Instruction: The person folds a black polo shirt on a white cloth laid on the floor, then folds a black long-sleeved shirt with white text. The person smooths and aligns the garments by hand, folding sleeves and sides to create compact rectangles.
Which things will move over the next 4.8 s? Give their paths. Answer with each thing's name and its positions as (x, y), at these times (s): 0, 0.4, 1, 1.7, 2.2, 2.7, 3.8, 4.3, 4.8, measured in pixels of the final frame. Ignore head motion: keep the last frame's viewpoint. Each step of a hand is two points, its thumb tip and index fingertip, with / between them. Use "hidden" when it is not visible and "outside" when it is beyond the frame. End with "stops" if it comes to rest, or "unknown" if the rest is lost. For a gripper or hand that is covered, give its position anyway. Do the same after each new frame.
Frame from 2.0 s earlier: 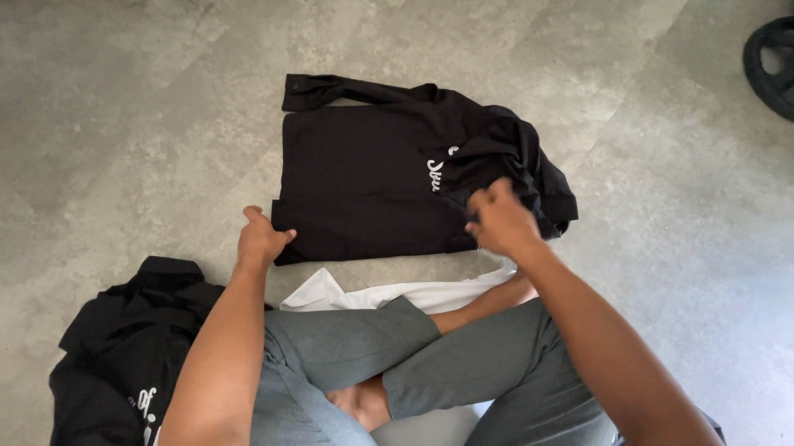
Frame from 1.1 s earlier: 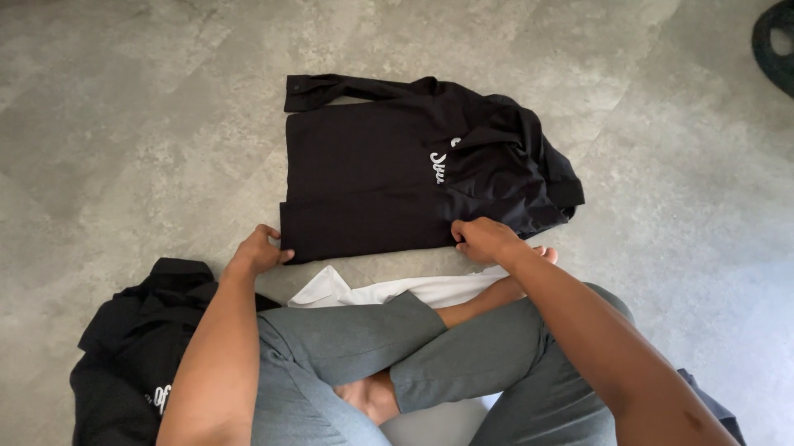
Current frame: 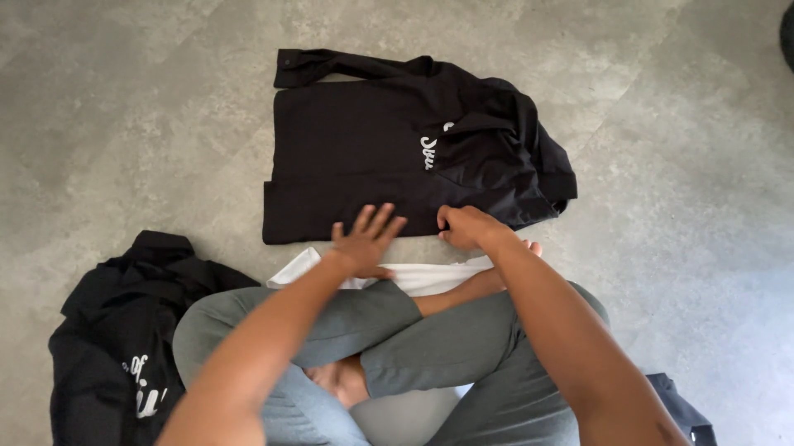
left hand: (393, 276)/(400, 220) (305, 268)/(301, 216) (324, 238)/(312, 195) (329, 227)/(319, 195) (352, 226)/(346, 210) (296, 182)/(298, 172) (283, 203)/(271, 190) (246, 204)/(236, 183) (256, 214)/(239, 198)
right hand: (440, 237)/(443, 230) (438, 237)/(441, 233) (558, 172)/(583, 158) (555, 132)/(573, 123) (378, 246)/(384, 231) (420, 223)/(426, 207) (463, 176)/(460, 184) (501, 187)/(501, 195) (503, 201)/(513, 203)

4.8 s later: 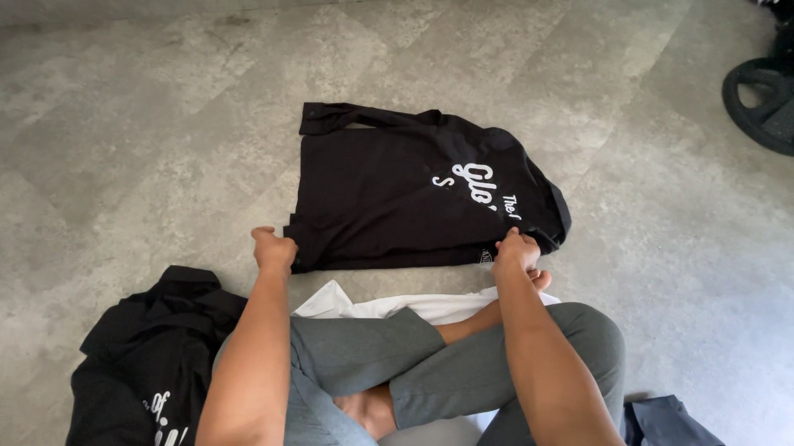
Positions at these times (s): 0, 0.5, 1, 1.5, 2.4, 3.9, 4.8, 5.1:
black long-sleeved shirt with white text: (424, 196) (424, 197) (421, 199) (426, 198) (426, 200) (426, 198) (426, 205) (432, 226)
left hand: (287, 247)/(271, 233) (282, 251)/(275, 234) (291, 247)/(281, 238) (304, 255)/(290, 255) (292, 240)/(286, 239) (304, 259)/(283, 256) (293, 275)/(270, 257) (292, 303)/(284, 277)
right hand: (511, 238)/(519, 239) (518, 235)/(541, 228) (545, 239)/(545, 233) (549, 248)/(547, 239) (546, 252)/(544, 235) (531, 250)/(533, 243) (530, 247)/(533, 240) (537, 268)/(541, 263)

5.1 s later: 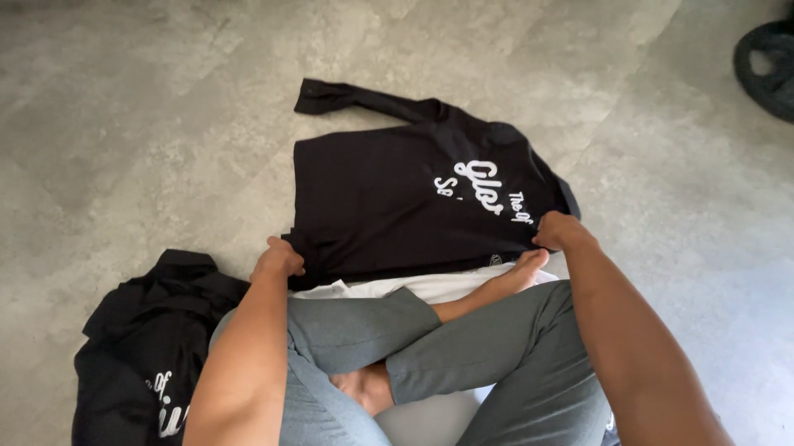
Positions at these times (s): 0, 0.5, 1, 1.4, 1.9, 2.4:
left hand: (284, 278)/(276, 253) (328, 233)/(317, 206) (338, 232)/(308, 223) (335, 221)/(315, 206) (342, 220)/(327, 192) (341, 220)/(327, 191)
right hand: (532, 239)/(536, 233) (537, 226)/(541, 214) (532, 234)/(542, 217) (535, 211)/(539, 202) (541, 180)/(545, 171) (550, 177)/(555, 177)

